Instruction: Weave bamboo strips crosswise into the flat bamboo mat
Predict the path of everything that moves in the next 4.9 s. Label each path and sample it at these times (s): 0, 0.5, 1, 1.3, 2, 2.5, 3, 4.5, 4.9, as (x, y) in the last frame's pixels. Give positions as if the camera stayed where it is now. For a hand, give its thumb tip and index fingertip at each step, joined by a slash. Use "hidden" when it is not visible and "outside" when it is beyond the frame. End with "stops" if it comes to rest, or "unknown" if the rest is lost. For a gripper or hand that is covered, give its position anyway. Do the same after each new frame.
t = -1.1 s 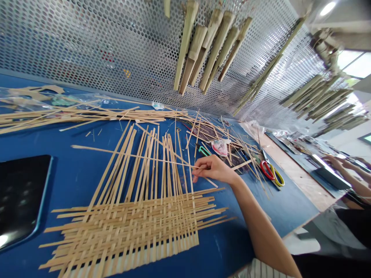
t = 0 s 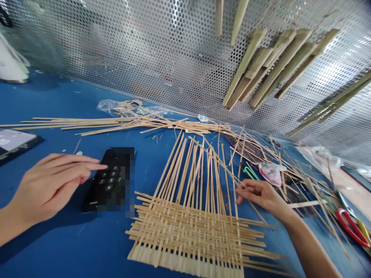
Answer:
thin bamboo strip: (227, 171) (231, 172) (231, 173) (232, 174) (234, 176) stops
left hand: (84, 176)/(99, 173) (89, 177)/(108, 178) (94, 173)/(101, 185) (83, 171)/(97, 171) (89, 166)/(87, 172) (86, 175)/(91, 185) (81, 170)/(99, 173) (89, 167)/(91, 170) (96, 167)/(101, 158)

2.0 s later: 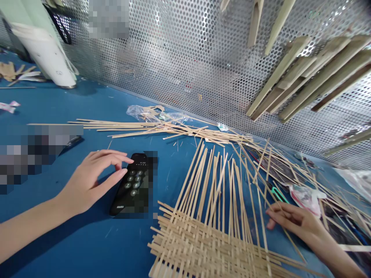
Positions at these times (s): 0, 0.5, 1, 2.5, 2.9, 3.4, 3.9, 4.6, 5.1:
left hand: (122, 169)/(119, 175) (120, 179)/(122, 189) (115, 173)/(129, 177) (122, 171)/(123, 173) (127, 171)/(130, 162) (131, 182)/(136, 167) (119, 169)/(135, 167) (135, 188)/(140, 170) (112, 171)/(125, 171)

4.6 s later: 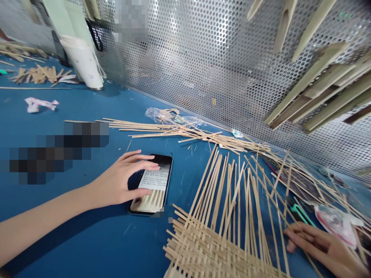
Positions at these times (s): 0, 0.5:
left hand: (153, 188)/(158, 170) (135, 169)/(145, 170)

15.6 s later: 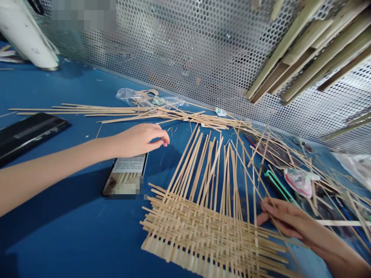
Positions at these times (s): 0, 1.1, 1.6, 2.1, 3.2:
thin bamboo strip: (267, 195) hidden (260, 188) (259, 188) (278, 178)
left hand: (162, 141)/(165, 147) (161, 141)/(164, 147) (161, 142)/(164, 148) (162, 143)/(164, 149) (256, 209)/(247, 208)

